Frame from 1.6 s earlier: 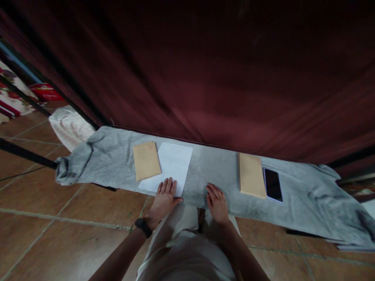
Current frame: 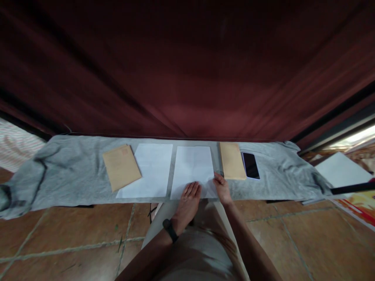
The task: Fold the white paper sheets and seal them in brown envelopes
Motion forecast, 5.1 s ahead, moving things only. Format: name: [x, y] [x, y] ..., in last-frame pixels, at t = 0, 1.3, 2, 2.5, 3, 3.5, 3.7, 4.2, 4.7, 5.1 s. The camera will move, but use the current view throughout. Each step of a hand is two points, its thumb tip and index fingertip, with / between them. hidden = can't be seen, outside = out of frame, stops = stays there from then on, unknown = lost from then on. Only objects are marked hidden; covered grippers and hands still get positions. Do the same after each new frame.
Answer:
left hand: [196, 197]/[202, 188] [190, 194]/[194, 184] [192, 195]/[196, 183] [192, 194]/[195, 183] [197, 185]/[197, 174] [193, 165]/[191, 155] [189, 160]/[187, 152] [195, 182]/[195, 171] [192, 187]/[193, 176] [198, 200]/[197, 184]
right hand: [212, 178]/[210, 175] [197, 184]/[192, 177] [195, 161]/[193, 155] [194, 165]/[193, 158] [196, 186]/[194, 176] stops

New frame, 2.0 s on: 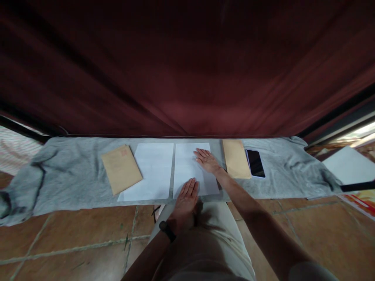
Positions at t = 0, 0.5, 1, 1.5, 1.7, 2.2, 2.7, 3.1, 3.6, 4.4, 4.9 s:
left hand: [195, 196]/[199, 184] [195, 195]/[198, 184] [200, 186]/[199, 174] [195, 165]/[192, 155] [191, 160]/[188, 151] [198, 182]/[197, 171] [195, 188]/[195, 177] [201, 202]/[200, 185] [199, 194]/[200, 183] [198, 193]/[197, 179] [200, 183]/[198, 170]
right hand: [197, 160]/[195, 154] [197, 165]/[195, 157] [199, 187]/[197, 177] [199, 187]/[196, 177] [199, 187]/[196, 177] [199, 187]/[197, 177] [201, 187]/[198, 177] [200, 187]/[197, 177] [202, 182]/[199, 173] [197, 177]/[196, 167] [204, 179]/[203, 169]

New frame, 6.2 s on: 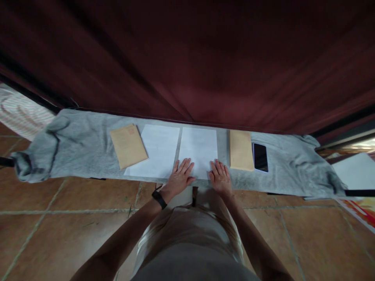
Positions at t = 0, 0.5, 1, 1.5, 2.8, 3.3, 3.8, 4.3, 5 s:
left hand: [194, 178]/[194, 164] [191, 180]/[199, 170] [189, 180]/[198, 175] [179, 173]/[181, 170] [183, 146]/[181, 148] [184, 141]/[181, 142] [184, 140]/[181, 141] [185, 139]/[182, 139] [184, 140]/[182, 138]
right hand: [211, 173]/[212, 163] [209, 181]/[208, 169] [215, 182]/[209, 173] [215, 175]/[212, 175] [216, 152]/[216, 156] [216, 147]/[217, 151] [216, 145]/[218, 149] [217, 145]/[219, 145] [199, 152]/[201, 145]

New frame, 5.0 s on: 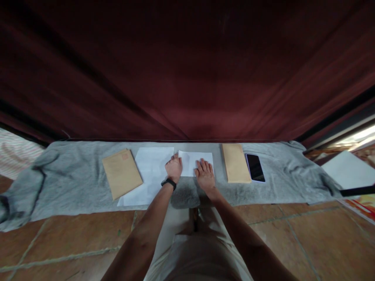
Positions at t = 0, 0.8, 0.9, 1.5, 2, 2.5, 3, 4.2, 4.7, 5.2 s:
white paper sheet: [196, 164] [195, 164] [195, 164] [195, 164] [196, 164] [195, 164] [195, 164] [195, 165] [197, 163] [198, 171]
left hand: [179, 159]/[177, 157] [194, 170]/[189, 160] [194, 170]/[189, 160] [193, 168]/[190, 159] [194, 162]/[191, 154] [187, 167]/[183, 158] [194, 179]/[194, 168] [191, 180]/[188, 170] [186, 177]/[182, 166] [193, 190]/[194, 181]
right hand: [196, 170]/[197, 162] [207, 165]/[210, 157] [207, 164]/[210, 156] [200, 165]/[201, 158] [201, 165]/[202, 158] [201, 165]/[202, 157] [197, 166]/[198, 158] [203, 156]/[203, 152] [211, 162]/[210, 165] [210, 176]/[209, 179]

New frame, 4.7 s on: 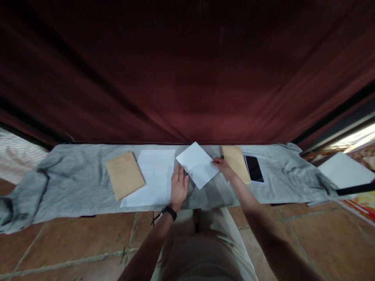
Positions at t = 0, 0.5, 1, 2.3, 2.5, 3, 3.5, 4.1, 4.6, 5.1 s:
white paper sheet: [198, 165] [199, 172] stops
left hand: [187, 177]/[183, 167] [194, 190]/[195, 181] [195, 193]/[197, 186] [197, 193]/[197, 184] [196, 192]/[197, 184] [197, 193]/[197, 184] [206, 186]/[204, 177] [202, 188]/[199, 176] [195, 190]/[191, 177] [195, 188]/[193, 177]
right hand: [211, 163]/[210, 166] [210, 177]/[209, 180] [212, 179]/[209, 175] [192, 165]/[192, 157] [196, 172]/[194, 164] [206, 171]/[207, 163] [206, 190]/[203, 179] stops

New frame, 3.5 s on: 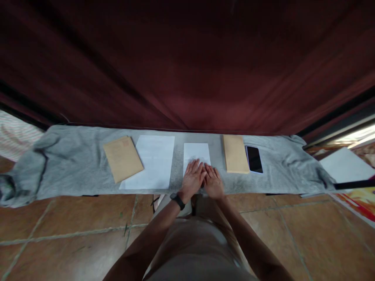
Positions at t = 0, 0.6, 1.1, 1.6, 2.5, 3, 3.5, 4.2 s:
left hand: [204, 174]/[202, 165] [200, 176]/[197, 164] [193, 177]/[190, 165] [193, 176]/[192, 165] [189, 161]/[190, 159] [191, 176]/[195, 175] [194, 182]/[199, 174] [200, 166]/[199, 156]
right hand: [204, 177]/[202, 168] [202, 178]/[202, 168] [202, 178]/[202, 168] [202, 178]/[202, 168] [206, 176]/[204, 166] [209, 188]/[202, 181] [202, 185]/[198, 176] [202, 184]/[199, 175]

